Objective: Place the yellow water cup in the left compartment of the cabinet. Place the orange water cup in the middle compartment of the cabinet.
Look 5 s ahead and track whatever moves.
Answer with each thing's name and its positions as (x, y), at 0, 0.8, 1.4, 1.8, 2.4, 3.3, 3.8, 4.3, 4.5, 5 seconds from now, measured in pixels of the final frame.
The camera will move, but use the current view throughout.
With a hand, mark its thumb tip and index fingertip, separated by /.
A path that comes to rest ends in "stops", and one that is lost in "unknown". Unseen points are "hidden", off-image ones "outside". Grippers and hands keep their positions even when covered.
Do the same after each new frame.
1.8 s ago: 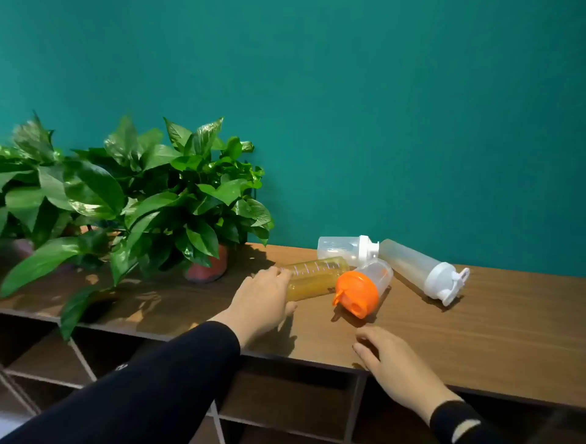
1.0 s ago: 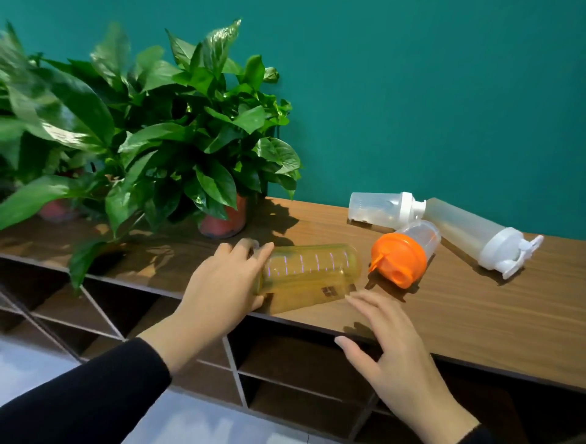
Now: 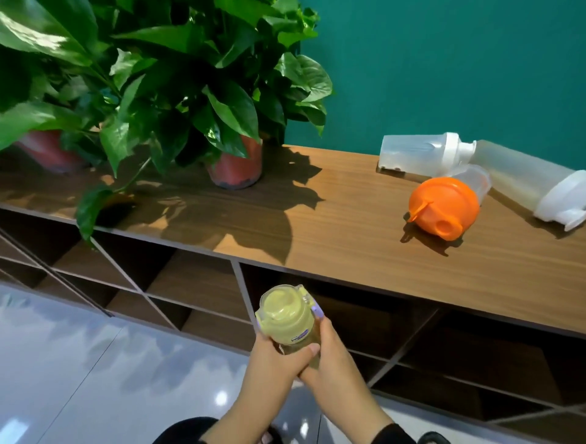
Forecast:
yellow translucent water bottle: (289, 325) (297, 295) stops
orange-lidded shaker cup: (450, 202) (450, 202) (450, 202) (450, 202) (449, 206) (374, 403) (356, 323) (357, 317) (360, 315) (362, 317)
left hand: (316, 353)/(290, 315) (311, 311)/(294, 282) (306, 314)/(282, 278) (354, 318)/(362, 311) (456, 208)/(428, 179) (404, 429)/(370, 326) (365, 332)/(344, 305) (369, 322)/(351, 316) (373, 318)/(346, 300) (358, 324)/(342, 320)
right hand: (285, 359)/(300, 307) (299, 317)/(314, 282) (310, 320)/(314, 307) (426, 303)/(421, 304) (463, 209)/(476, 187) outside/(404, 346) (349, 349)/(366, 318) (346, 331)/(362, 308) (352, 329)/(370, 306) (358, 353)/(364, 346)

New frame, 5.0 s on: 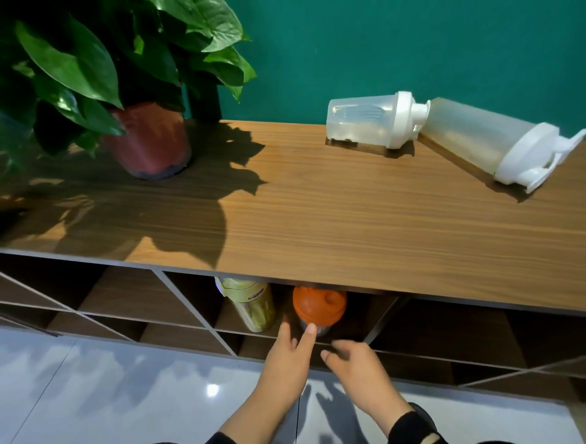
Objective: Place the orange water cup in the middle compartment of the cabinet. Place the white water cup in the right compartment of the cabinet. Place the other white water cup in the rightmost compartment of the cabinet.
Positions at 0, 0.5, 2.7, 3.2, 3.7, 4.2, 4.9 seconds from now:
short white-lidded shaker cup: (376, 121) (376, 121) (426, 323) stops
tall white-lidded shaker cup: (494, 143) (494, 143) (494, 143) (494, 143) (494, 143) (494, 143) (545, 154)
left hand: (315, 322)/(300, 317) (355, 223)/(355, 203) (466, 365)/(441, 323) (448, 360)/(429, 335) (459, 379)/(463, 394) (439, 208)/(416, 184) (479, 217)/(447, 122)
right hand: (320, 351)/(328, 339) (419, 230)/(408, 221) (414, 330)/(437, 306) (413, 327)/(429, 303) (457, 359)/(466, 390) (543, 171)/outside outside

